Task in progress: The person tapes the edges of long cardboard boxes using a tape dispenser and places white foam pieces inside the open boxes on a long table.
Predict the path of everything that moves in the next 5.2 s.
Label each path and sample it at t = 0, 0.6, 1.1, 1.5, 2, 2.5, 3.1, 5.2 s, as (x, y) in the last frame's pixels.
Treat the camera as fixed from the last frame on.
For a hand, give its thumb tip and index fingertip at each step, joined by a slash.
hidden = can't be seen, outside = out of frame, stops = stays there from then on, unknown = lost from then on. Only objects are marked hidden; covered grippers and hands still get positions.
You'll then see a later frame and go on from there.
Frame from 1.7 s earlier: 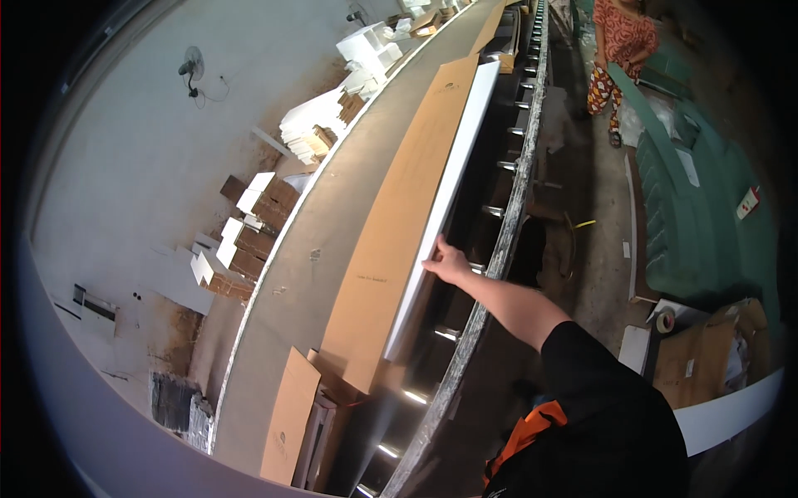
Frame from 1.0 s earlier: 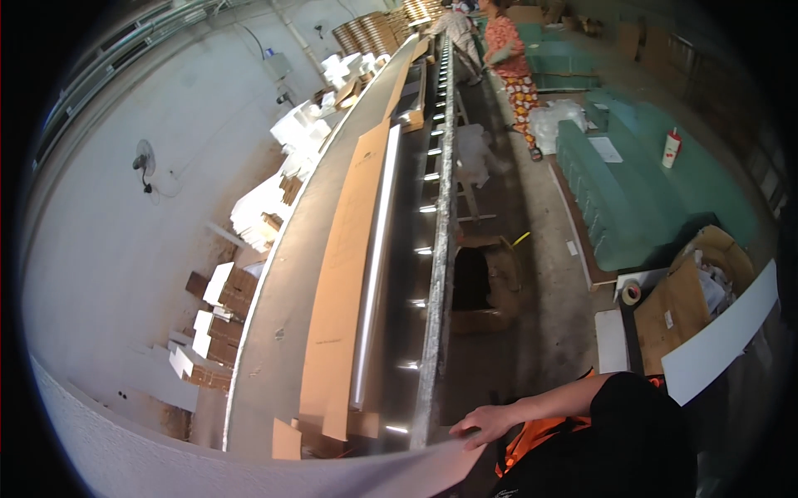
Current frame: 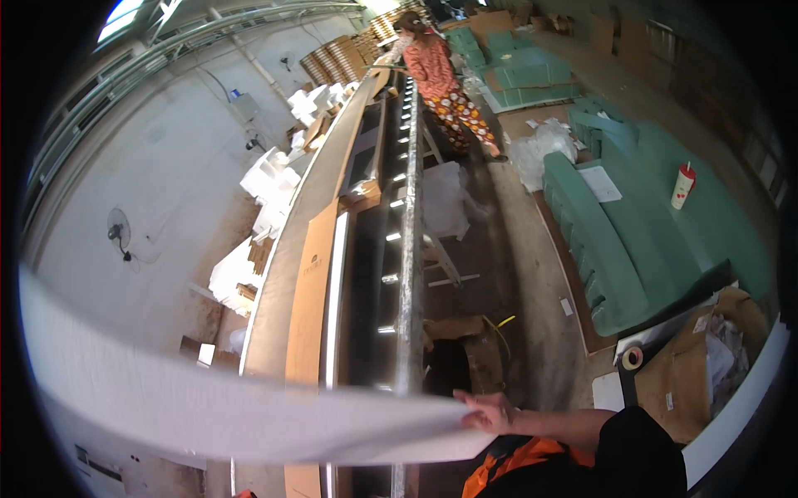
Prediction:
long white foam strip: (224, 417) (428, 158) (373, 159) (363, 154) (348, 215) stops
orange and blue tape dispenser: hidden hidden hidden (301, 385) (368, 440) outside outside hidden
left hand: outside (270, 455)/(272, 446) (320, 464)/(315, 461) (315, 377)/(307, 394) (398, 418)/(396, 430) outside outside unknown
right hand: (465, 422)/(458, 395) (462, 234)/(473, 230) (391, 192)/(405, 188) (373, 177)/(382, 163) (446, 392)/(416, 400) outside outside unknown

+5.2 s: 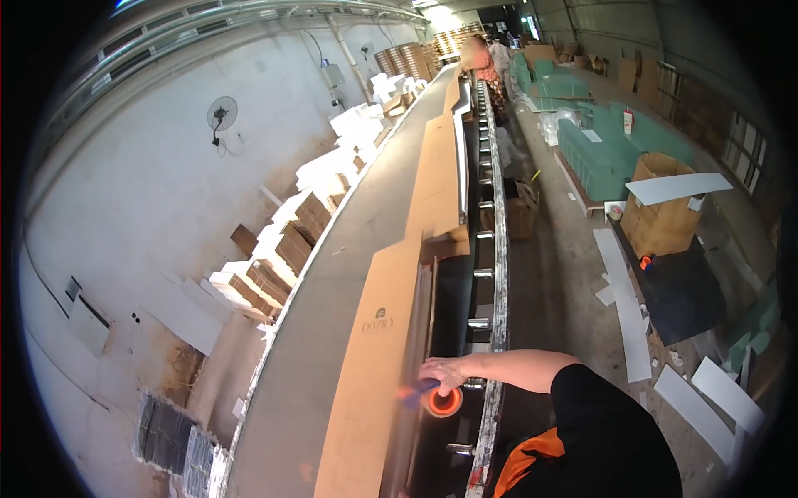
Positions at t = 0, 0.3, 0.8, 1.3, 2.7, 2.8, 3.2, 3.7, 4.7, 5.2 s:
orange and blue tape dispenser: (434, 395) (434, 399) (452, 496) (524, 327) (441, 318) stops
long DOZILY cardboard box: (370, 405) (365, 432) (386, 485) outside outside outside outside outside outside outside
left hand: outside/(404, 491) (403, 494)/(404, 491) outside outside outside outside outside outside outside unknown
right hand: (444, 393)/(422, 383) (442, 398)/(421, 385) (470, 497)/(436, 476) (529, 341)/(524, 331) (416, 437)/(405, 435) (417, 447)/(405, 444) (452, 472)/(429, 460) outside outside outside

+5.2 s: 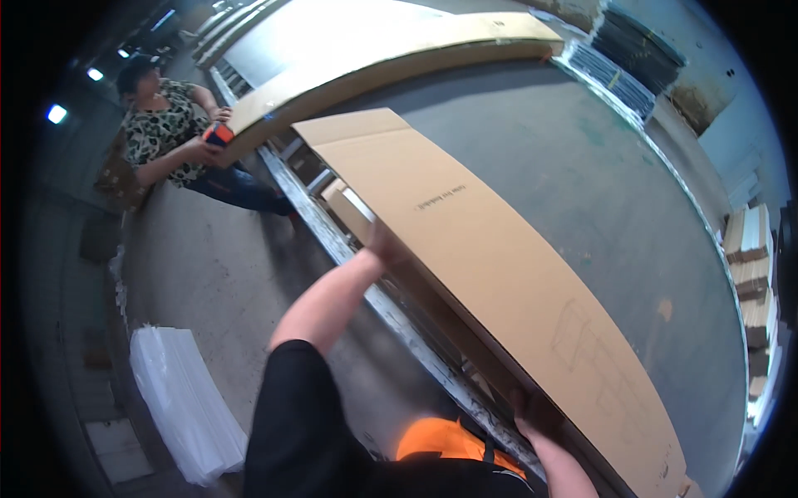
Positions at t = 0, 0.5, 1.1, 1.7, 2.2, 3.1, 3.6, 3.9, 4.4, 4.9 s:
long DOZILY cardboard box: (536, 299) (545, 304) (580, 362) (594, 399) (625, 412) (625, 426) (585, 473) (580, 496) (573, 494) (578, 464)
left hand: (424, 230)/(425, 217) (508, 334)/(515, 311) (573, 438)/(573, 424) (547, 394)/(536, 375) (569, 461)/(613, 439) (617, 418)/(643, 392) (534, 497)/(583, 488) (526, 497)/outside (640, 446)/(636, 429) outside/(555, 497)
right hand: (515, 399)/(539, 386) (553, 430)/(555, 420) (577, 472)/(591, 469) (601, 480)/(615, 469) (588, 470)/(606, 460) (626, 479)/(621, 474) outside outside outside outside

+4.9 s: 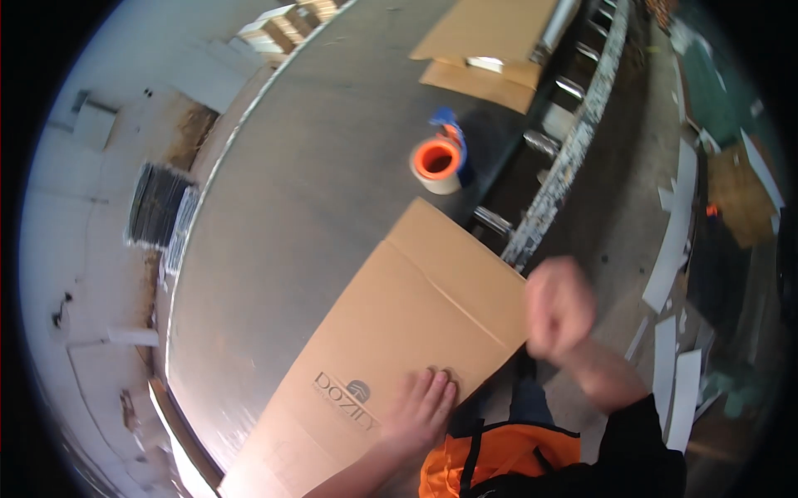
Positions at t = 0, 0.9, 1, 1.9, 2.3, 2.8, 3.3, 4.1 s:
orange and blue tape dispenser: (440, 156) (408, 357) (436, 378) (377, 487) (403, 492) outside (300, 451) (269, 481)
long DOZILY cardboard box: (327, 430) (319, 428) (311, 432) (295, 441) (295, 452) (291, 456) (271, 476) (252, 493)
left hand: (449, 415)/(451, 386) (435, 408)/(448, 393) (432, 408)/(444, 392) (357, 474)/(348, 456) (356, 473)/(353, 461) (365, 476)/(355, 462) outside outside
right hand: (520, 303)/(526, 318) (428, 365)/(420, 343) (454, 390)/(440, 367) (404, 478)/(382, 461) (421, 492)/(414, 471) outside/(367, 490) (312, 434)/(281, 414) outside

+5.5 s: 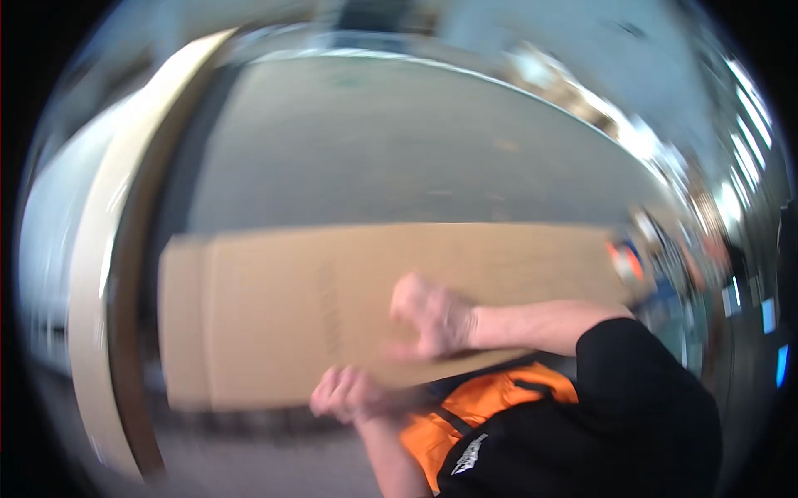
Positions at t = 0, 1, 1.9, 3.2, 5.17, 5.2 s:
orange and blue tape dispenser: (630, 261) (630, 261) (593, 264) (548, 429) (337, 405) (341, 425)
long DOZILY cardboard box: (461, 286) (538, 277) (549, 279) (521, 274) (377, 315) (377, 315)
left hand: (350, 384)/(354, 380) (487, 366)/(507, 322) (523, 353)/(545, 329) (448, 378)/(474, 327) (272, 401)/(296, 377) (269, 400)/(293, 377)
right hand: (403, 346)/(407, 307) (578, 333)/(583, 329) (597, 268)/(595, 255) (541, 435)/(552, 419) (343, 419)/(358, 383) (345, 445)/(357, 409)

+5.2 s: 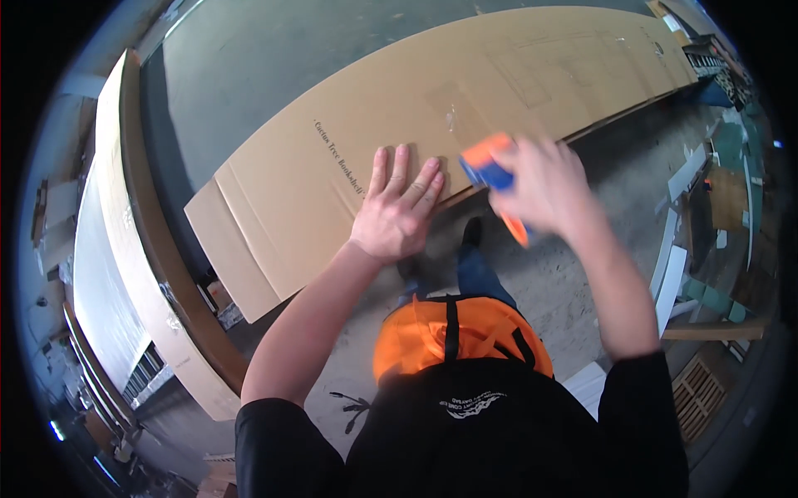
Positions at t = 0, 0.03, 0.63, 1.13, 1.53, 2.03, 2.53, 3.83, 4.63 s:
orange and blue tape dispenser: (495, 178) (506, 198) (447, 250) (352, 283) (368, 277) (442, 310) (413, 299) (465, 209) (667, 104)
left hand: (425, 214)/(443, 173) (422, 215)/(440, 174) (363, 255)/(329, 203) (281, 253)/(243, 220) (367, 251)/(337, 200) (364, 287)/(389, 262) (298, 280)/(308, 279) (385, 250)/(344, 195) (613, 134)/(605, 87)
right hand: (506, 191)/(504, 154) (515, 219)/(512, 180) (455, 277)/(452, 234) (356, 314)/(365, 268) (388, 311)/(384, 284) (467, 324)/(439, 323) (462, 299)/(419, 306) (483, 238)/(458, 223) (675, 118)/(666, 111)

